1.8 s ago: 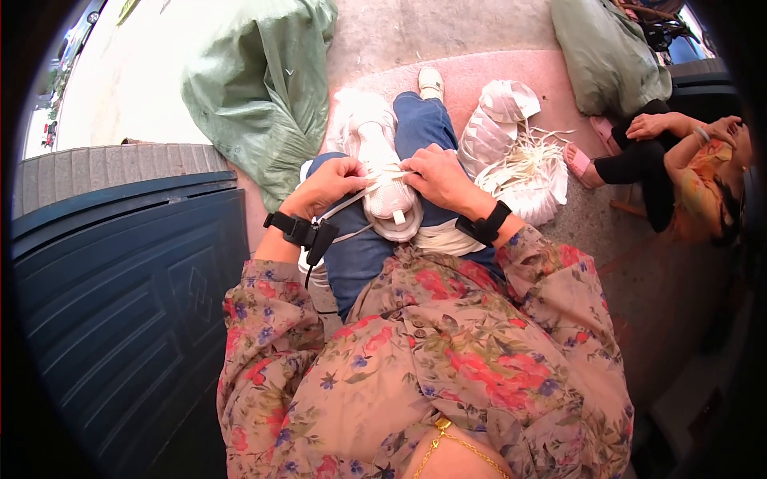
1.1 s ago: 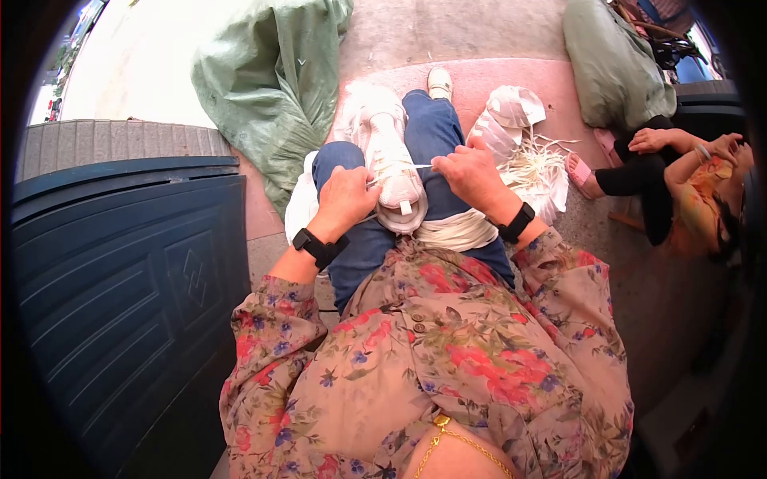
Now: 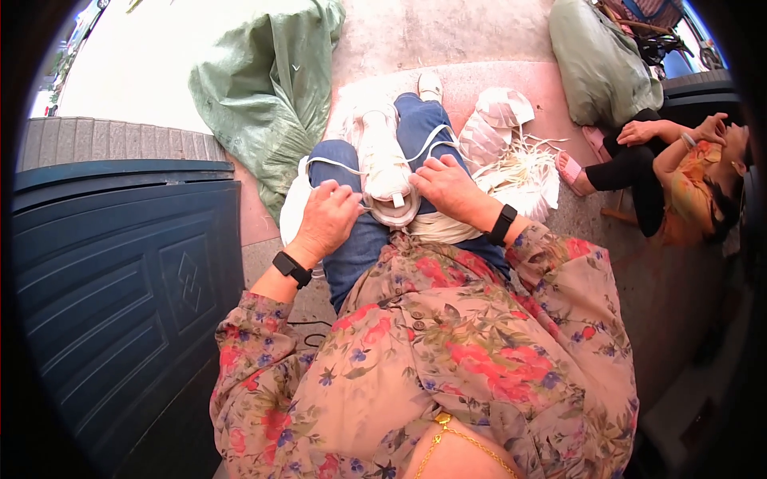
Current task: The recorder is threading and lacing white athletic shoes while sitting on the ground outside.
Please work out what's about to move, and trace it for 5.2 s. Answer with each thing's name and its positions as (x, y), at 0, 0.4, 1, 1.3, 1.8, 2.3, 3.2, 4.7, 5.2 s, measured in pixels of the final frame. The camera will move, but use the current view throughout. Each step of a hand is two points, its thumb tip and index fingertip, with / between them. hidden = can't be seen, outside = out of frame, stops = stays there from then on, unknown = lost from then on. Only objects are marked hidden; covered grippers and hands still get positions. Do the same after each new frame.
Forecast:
white shoelace: (388, 164) (390, 167) (386, 165) (386, 164) (386, 163) (384, 165) (381, 168) (449, 119) (455, 153)
left hand: (351, 205)/(354, 194) (354, 197)/(356, 193) (355, 178)/(354, 179) (355, 170)/(353, 176) (367, 176)/(360, 177) (365, 181)/(360, 175) (356, 174)/(354, 173) (414, 165)/(400, 158) (370, 160)/(368, 167)
right hand: (427, 187)/(420, 181) (433, 180)/(430, 178) (415, 165)/(413, 165) (413, 167)/(411, 159) (411, 167)/(415, 166) (415, 167)/(410, 161) (395, 158)/(396, 159) (552, 88)/(543, 111) (474, 14)/(524, 60)

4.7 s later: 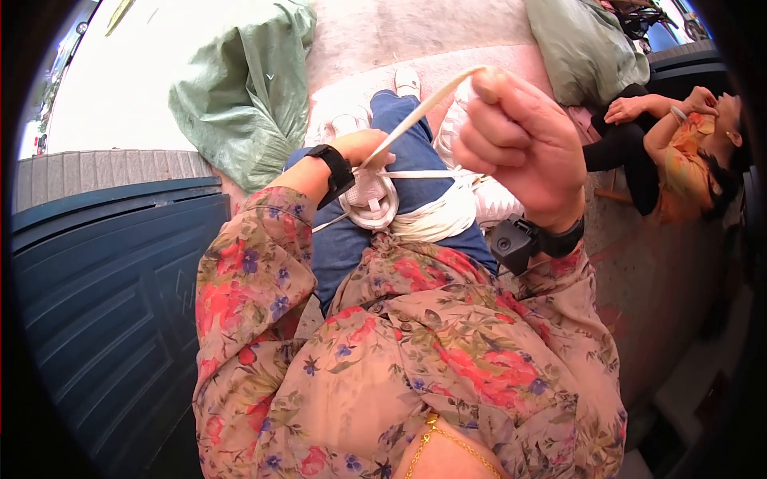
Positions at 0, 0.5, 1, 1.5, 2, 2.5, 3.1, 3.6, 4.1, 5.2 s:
white sneaker upper: (367, 182) (363, 178) (362, 177) (369, 196) (368, 214) (363, 182) stops
white shoelace: (413, 117) (383, 168) (381, 122) (399, 150) (390, 149) (379, 148) (358, 172) (363, 173) stops
left hand: (390, 166)/(376, 160) (342, 167)/(341, 173) (352, 148)/(353, 153) (380, 166)/(382, 165) (384, 149)/(384, 150) (347, 187)/(357, 182) (230, 177)/(241, 178) (330, 196)/(336, 195) (331, 195)/(334, 200) (338, 187)/(336, 189)
right hand: (505, 73)/(495, 102) (386, 8)/(449, 49) (428, 93)/(466, 137) (439, 133)/(453, 163) (335, 73)/(388, 110) outside/(416, 24) (458, 114)/(456, 119) (396, 169)/(399, 171) (393, 176)/(395, 174) (392, 174)/(402, 175)

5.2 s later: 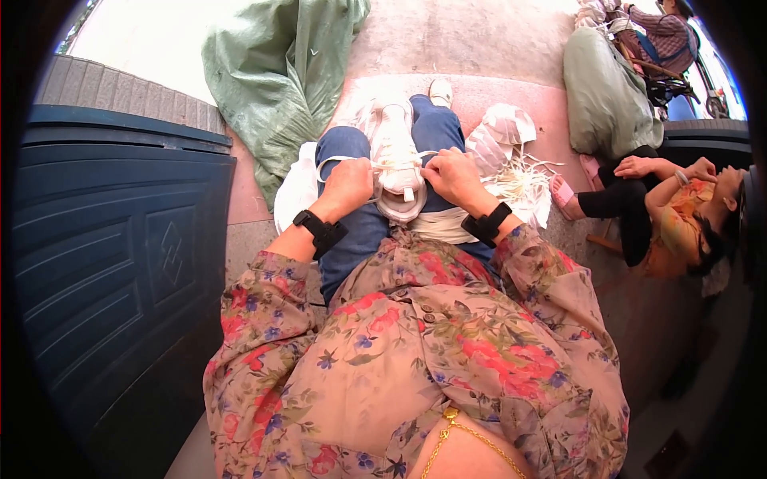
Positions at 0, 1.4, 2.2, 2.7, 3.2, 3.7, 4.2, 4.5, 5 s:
white sneaker upper: hidden hidden hidden hidden (310, 187) (307, 195) (266, 141) (301, 172) (320, 158)
stack of white shoe uppers: (296, 194) (296, 194) (296, 194) (296, 194) (296, 194) (299, 218) (237, 233) (254, 216) (268, 203)
left hand: (370, 171)/(366, 173) (379, 182)/(378, 178) (376, 184)/(379, 177) (409, 127)/(407, 132) (305, 140)/(299, 132) (286, 195)/(278, 198) (237, 138)/(225, 161) (257, 168)/(251, 179) (215, 180)/(212, 197)
right hand: (424, 172)/(433, 176) (425, 172)/(432, 175) (426, 181)/(423, 179) (417, 123)/(418, 119) (472, 165)/(471, 159) (426, 148)/(423, 142) (284, 222)/(290, 192) (273, 248)/(287, 227) (285, 195)/(287, 191)

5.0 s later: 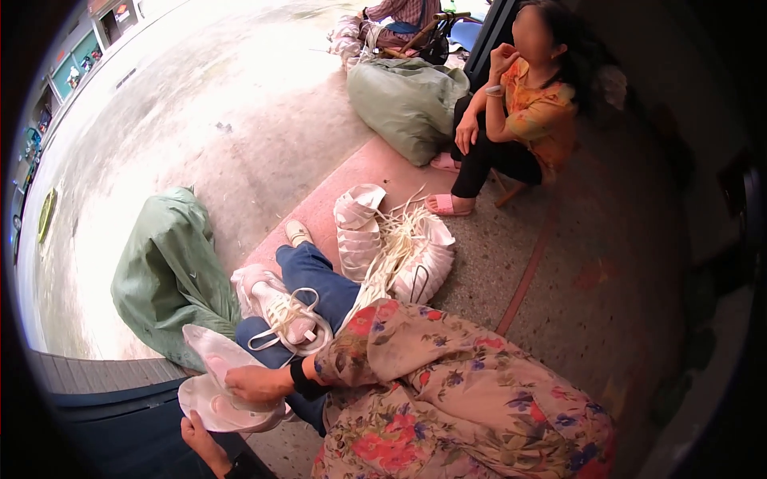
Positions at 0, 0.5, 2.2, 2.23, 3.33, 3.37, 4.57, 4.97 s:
white sneaker upper: (230, 362) (228, 382) (251, 381) (254, 382) (275, 352) (278, 352) (293, 336) (296, 336)
stack of white shoe uppers: (222, 407) (265, 426) (258, 414) (256, 416) (252, 395) (255, 397) (235, 403) (235, 403)
left hand: (196, 413)/(203, 426) (230, 408)/(233, 404) (221, 371)/(210, 369) (224, 371)/(214, 366) (280, 390)/(288, 389) (283, 391)/(290, 391) (300, 362)/(287, 350) (298, 369)/(290, 362)
right hand: (238, 396)/(238, 393) (245, 392)/(246, 396) (276, 395)/(269, 395) (282, 394)/(275, 394) (284, 329)/(274, 335) (286, 329)/(275, 334) (317, 329)/(313, 315) (327, 323)/(327, 316)

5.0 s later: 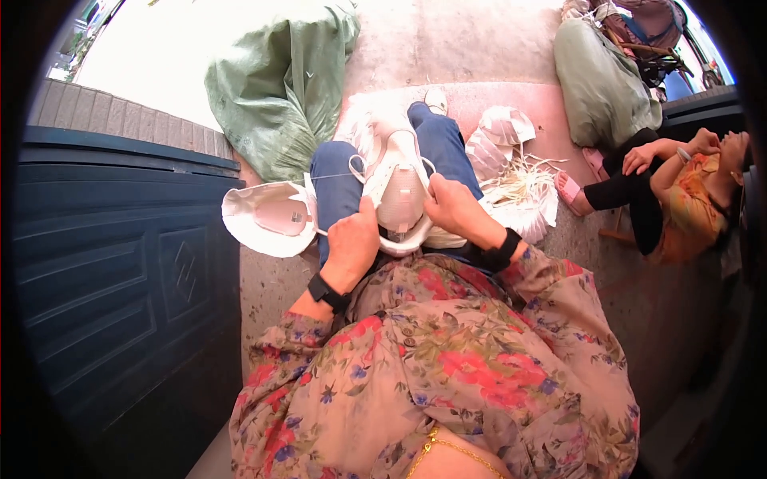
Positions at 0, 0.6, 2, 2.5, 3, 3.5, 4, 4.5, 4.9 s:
white sneaker upper: (398, 189) (391, 177) (399, 183) (392, 177) (385, 176) (390, 179) (390, 181) (392, 168) (392, 168)
white shoelace: hidden hidden hidden hidden hidden hidden hidden (444, 208) (438, 188)
left hand: (366, 220)/(363, 208) (355, 191)/(354, 187) (366, 210)/(359, 192) (367, 195)/(365, 191) (376, 196)/(363, 196) (381, 211)/(384, 200) (371, 212)/(377, 202) (434, 224)/(435, 215) (427, 199)/(423, 207)
right hand: (432, 200)/(437, 194) (425, 185)/(407, 206) (416, 165)/(425, 168) (403, 186)/(411, 178) (404, 188)/(412, 179) (434, 177)/(433, 167) (451, 211)/(451, 211) (453, 214)/(454, 211) (459, 178)/(456, 170)

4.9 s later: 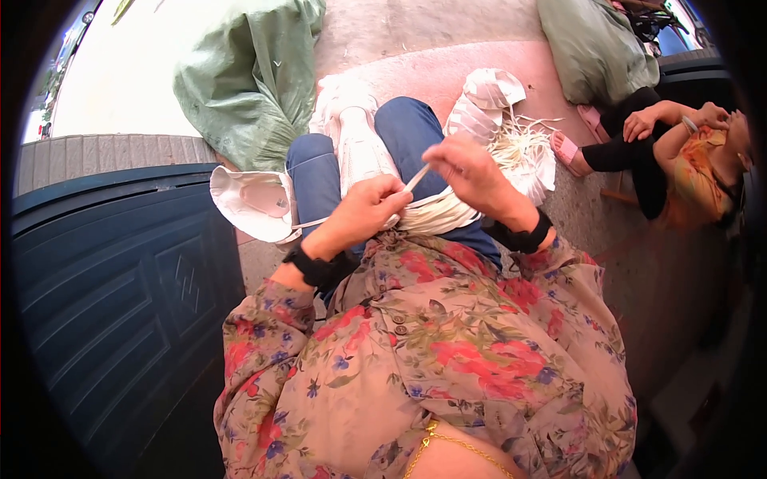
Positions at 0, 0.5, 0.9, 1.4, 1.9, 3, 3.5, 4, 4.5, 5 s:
white sneaker upper: (366, 162) (366, 162) (368, 173) (370, 172) (368, 172) (356, 171) (343, 174) (367, 172) stops
white shoelace: (416, 180) (380, 169) (365, 136) (364, 139) (362, 139) (347, 138) (336, 143) (361, 142) stops
left hand: (406, 192)/(403, 200) (383, 177)/(386, 189) (358, 146)/(350, 138) (356, 141)/(349, 139) (356, 141)/(348, 141) (92, 233)/(95, 226) (158, 178)/(160, 177) (340, 151)/(341, 155) (333, 146)/(331, 147) (337, 139)/(333, 142)
right hand: (438, 167)/(433, 159) (384, 171)/(378, 167) (377, 133)/(378, 135) (375, 134)/(380, 136) (371, 135)/(373, 145) (509, 112)/(501, 108) (652, 46)/(651, 30) (397, 153)/(397, 152) (391, 139)/(397, 144) (381, 140)/(384, 142)

